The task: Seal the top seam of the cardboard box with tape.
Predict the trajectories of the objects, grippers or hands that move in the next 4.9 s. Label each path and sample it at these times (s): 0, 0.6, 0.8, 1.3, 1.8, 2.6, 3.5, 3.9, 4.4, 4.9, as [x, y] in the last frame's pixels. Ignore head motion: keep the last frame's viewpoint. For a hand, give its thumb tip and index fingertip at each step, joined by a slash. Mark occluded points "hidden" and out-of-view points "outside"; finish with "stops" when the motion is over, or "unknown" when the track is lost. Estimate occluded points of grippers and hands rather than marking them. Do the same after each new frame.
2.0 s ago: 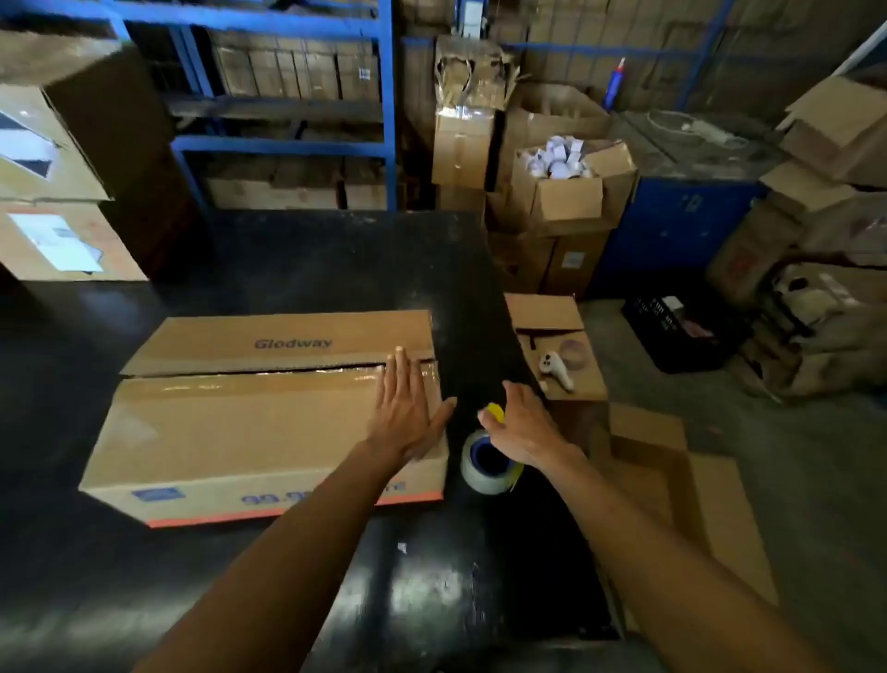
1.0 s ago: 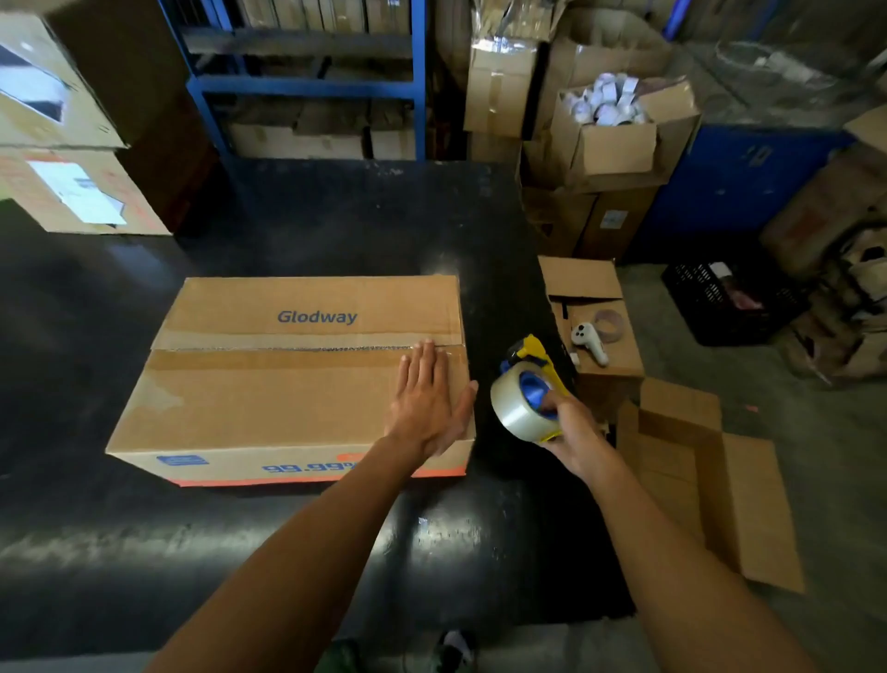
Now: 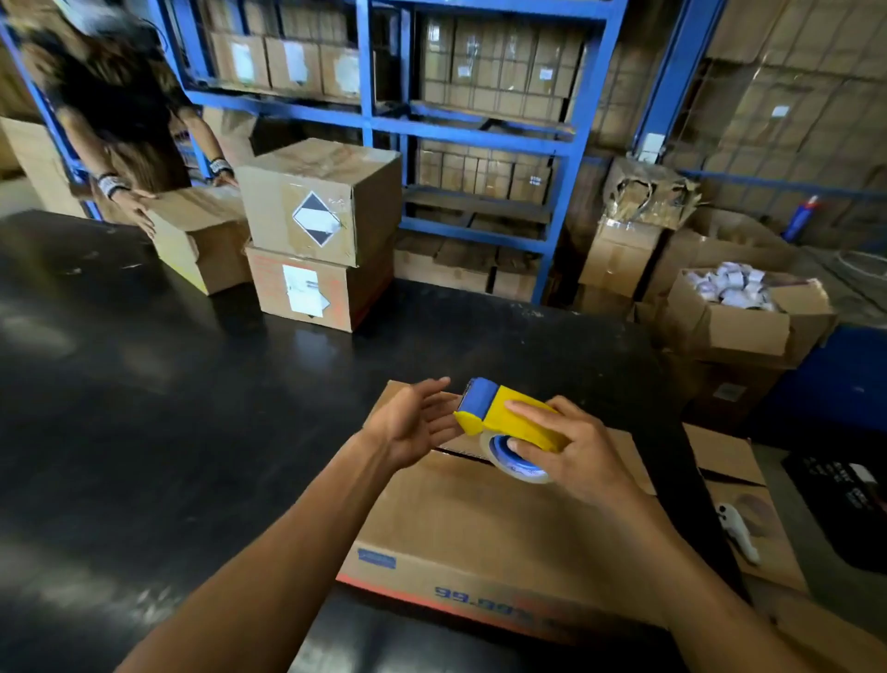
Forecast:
Glodway cardboard box: [506, 513] [506, 513] [492, 501] [497, 499] [494, 497] [505, 503] [499, 498] [496, 501] stops
yellow and blue tape cutter: [510, 430] [465, 421] [473, 433] [459, 438] [457, 439] [452, 439] [516, 454] [521, 458] [603, 475] [608, 480]
left hand: [451, 385]/[462, 400] [371, 402]/[370, 392] [366, 418]/[358, 407] [356, 434]/[345, 417] [377, 444]/[356, 409] [405, 472]/[394, 425] [496, 511]/[473, 445] [496, 511]/[477, 445] [497, 511]/[479, 447] [590, 533]/[551, 462]
right hand: [513, 446]/[512, 400] [464, 430]/[458, 394] [464, 445]/[457, 410] [450, 446]/[439, 417] [448, 446]/[439, 417] [437, 443]/[429, 425] [502, 465]/[492, 439] [508, 464]/[498, 440] [585, 484]/[568, 460] [591, 487]/[570, 461]

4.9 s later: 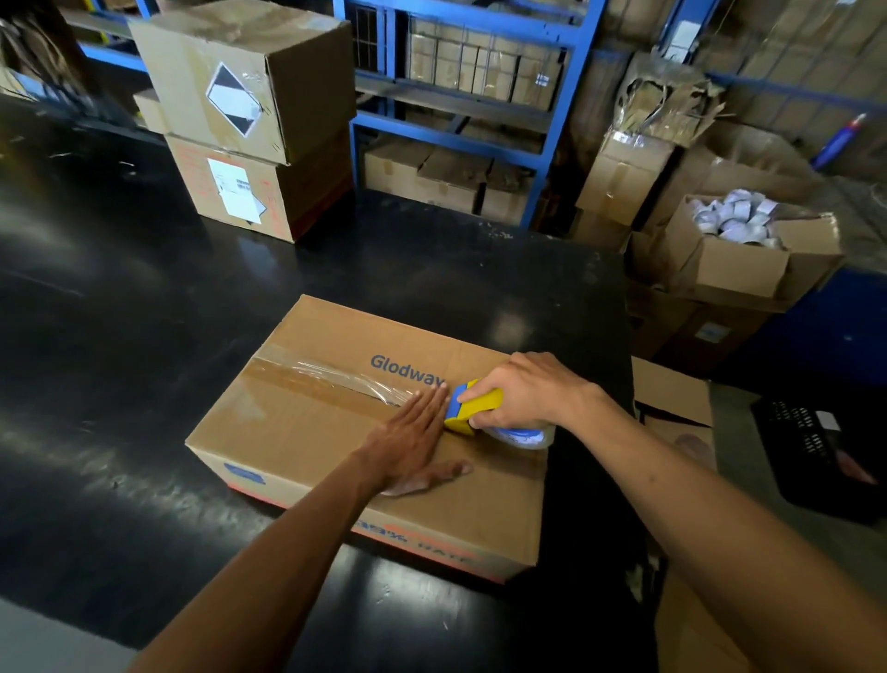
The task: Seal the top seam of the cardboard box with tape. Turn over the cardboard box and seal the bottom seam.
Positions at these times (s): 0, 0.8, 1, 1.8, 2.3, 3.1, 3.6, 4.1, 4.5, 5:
Glodway cardboard box: [381, 430] [394, 433] [391, 430] [386, 430] [381, 432] [438, 469] [436, 450] [421, 474] stops
yellow and blue tape cutter: [492, 412] [578, 437] [578, 437] [586, 466] [639, 450] [541, 510] [543, 569] [429, 662] [376, 665] [410, 625]
left hand: [469, 463]/[448, 389] [561, 501]/[517, 405] [558, 496]/[513, 410] [560, 471]/[515, 403] [557, 452]/[511, 389] [475, 611]/[487, 528] [454, 582]/[491, 512] [362, 525]/[404, 584] [342, 577]/[349, 584] [289, 511]/[297, 510]
right hand: [469, 418]/[459, 390] [556, 443]/[542, 412] [565, 448]/[549, 414] [573, 484]/[556, 453] [627, 431]/[630, 405] [540, 476]/[554, 450] [551, 537]/[565, 508] outside/[415, 623] outside/[378, 608] [402, 667]/[392, 588]

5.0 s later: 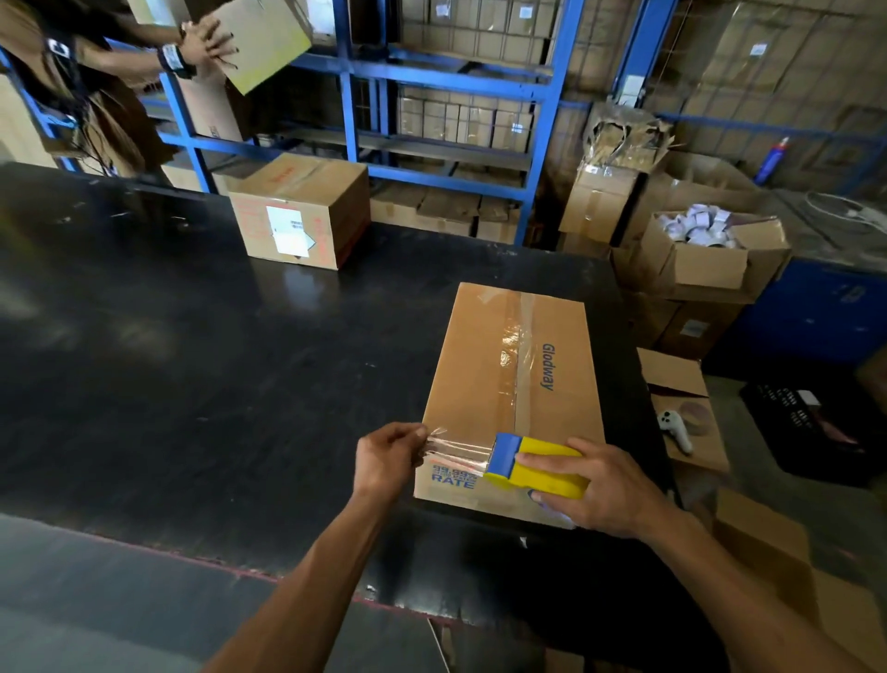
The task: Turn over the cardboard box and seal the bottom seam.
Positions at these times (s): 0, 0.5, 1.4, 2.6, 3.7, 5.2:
yellow and blue tape cutter: [538, 472] [520, 469] [511, 462] [576, 476] [653, 493] [672, 427]
left hand: [419, 435]/[425, 433] [419, 446]/[421, 439] [458, 463]/[473, 423] [522, 471]/[530, 434] [591, 486]/[597, 446] [590, 473]/[556, 406]
right hand: [537, 497]/[520, 453] [518, 491]/[498, 460] [511, 479]/[488, 449] [578, 498]/[553, 459] [669, 543]/[638, 489] [656, 446]/[664, 410]

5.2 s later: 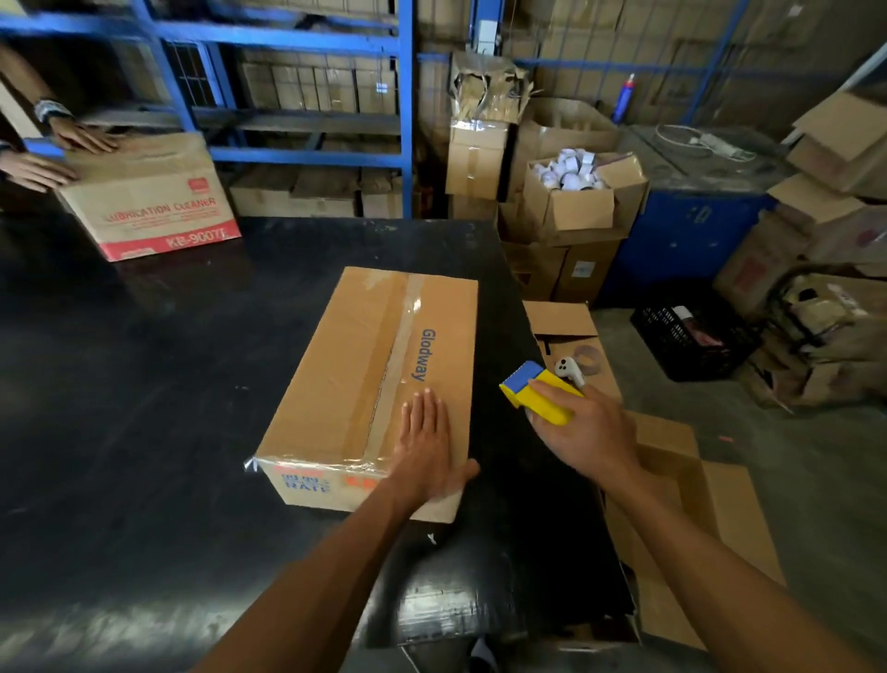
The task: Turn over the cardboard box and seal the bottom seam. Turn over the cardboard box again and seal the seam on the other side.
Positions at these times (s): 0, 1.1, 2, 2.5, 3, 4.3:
Glodway cardboard box: [377, 389] [354, 416] [341, 401] [383, 385] [391, 384] [379, 390]
yellow and blue tape cutter: [542, 395] [488, 409] [502, 401] [480, 406] [483, 398] [420, 471]
left hand: [477, 458]/[437, 395] [405, 485]/[402, 399] [456, 470]/[413, 397] [433, 480]/[426, 402] [401, 478]/[414, 410] [370, 441]/[380, 435]
right hand: [530, 419]/[533, 379] [470, 393]/[489, 362] [492, 387]/[506, 359] [467, 393]/[480, 365] [470, 385]/[480, 355] [421, 497]/[407, 448]

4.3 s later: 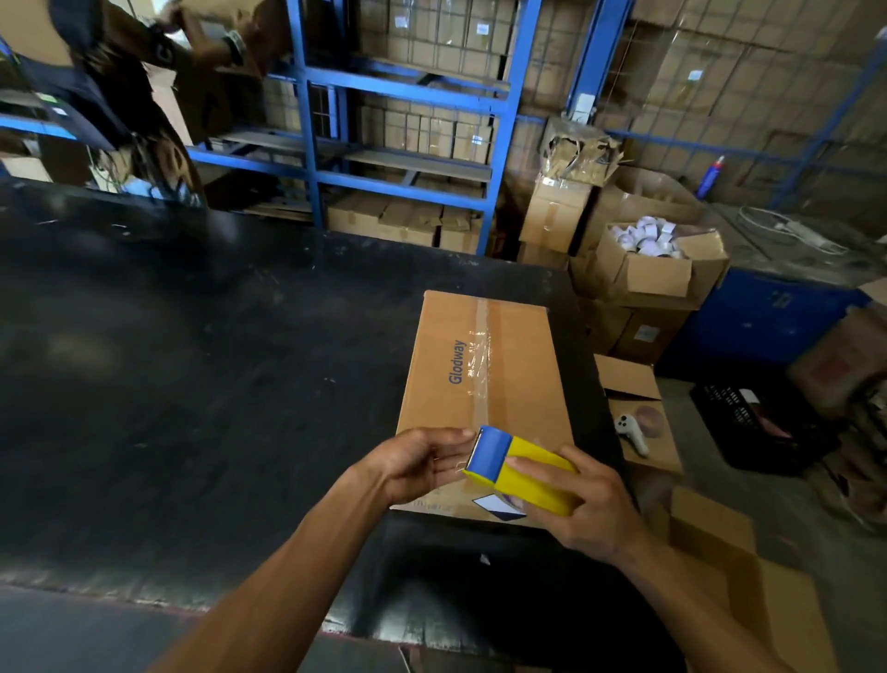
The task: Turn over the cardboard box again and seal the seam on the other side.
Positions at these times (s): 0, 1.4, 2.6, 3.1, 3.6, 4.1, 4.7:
yellow and blue tape cutter: [521, 473] [517, 472] [508, 467] [557, 474] [557, 471] [585, 475] [614, 479]
left hand: [472, 440]/[481, 437] [402, 452]/[393, 430] [444, 474]/[458, 437] [446, 474]/[460, 436] [496, 478]/[507, 441] [495, 474]/[507, 441] [550, 482]/[554, 443]
right hand: [517, 498]/[513, 450] [525, 498]/[500, 467] [511, 488]/[486, 455] [565, 510]/[537, 474] [557, 494]/[532, 459] [585, 501]/[560, 463] [615, 502]/[584, 463]

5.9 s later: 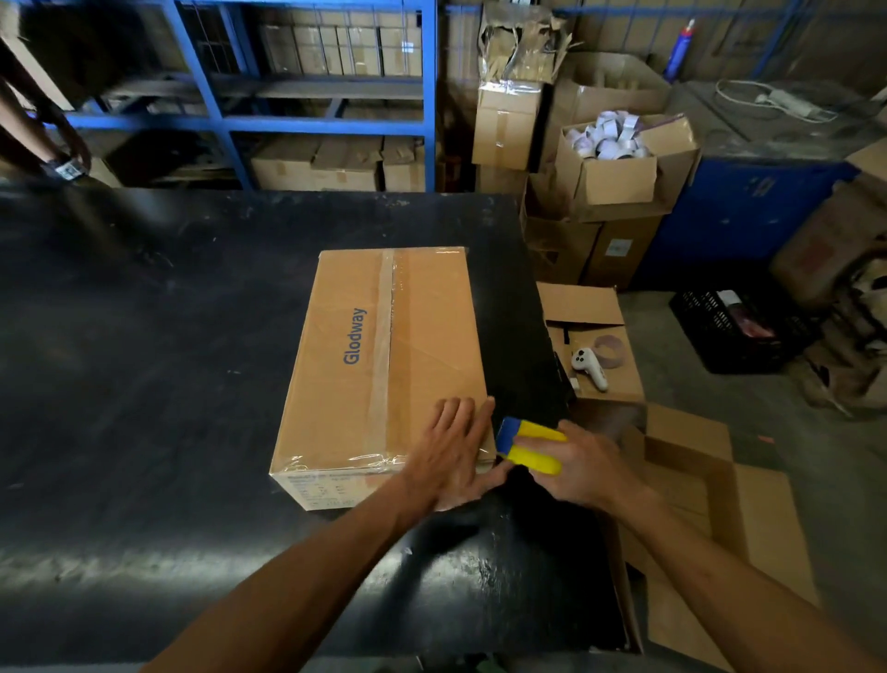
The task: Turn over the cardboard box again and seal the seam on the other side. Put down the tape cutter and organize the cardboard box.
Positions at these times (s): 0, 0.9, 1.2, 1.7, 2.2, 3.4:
Glodway cardboard box: [385, 372] [386, 366] [386, 366] [362, 359] [346, 368] [342, 367]
yellow and blue tape cutter: [532, 447] [532, 471] [534, 464] stops
left hand: [507, 458]/[481, 404] [505, 436]/[464, 383] [507, 437]/[460, 387] [401, 486]/[369, 400] [309, 474]/[299, 370] [280, 443]/[281, 347]
right hand: [533, 472]/[517, 440] [526, 407]/[544, 397] [458, 329]/[458, 308] [410, 371]/[430, 340] [359, 397]/[387, 362] [356, 388]/[403, 360]

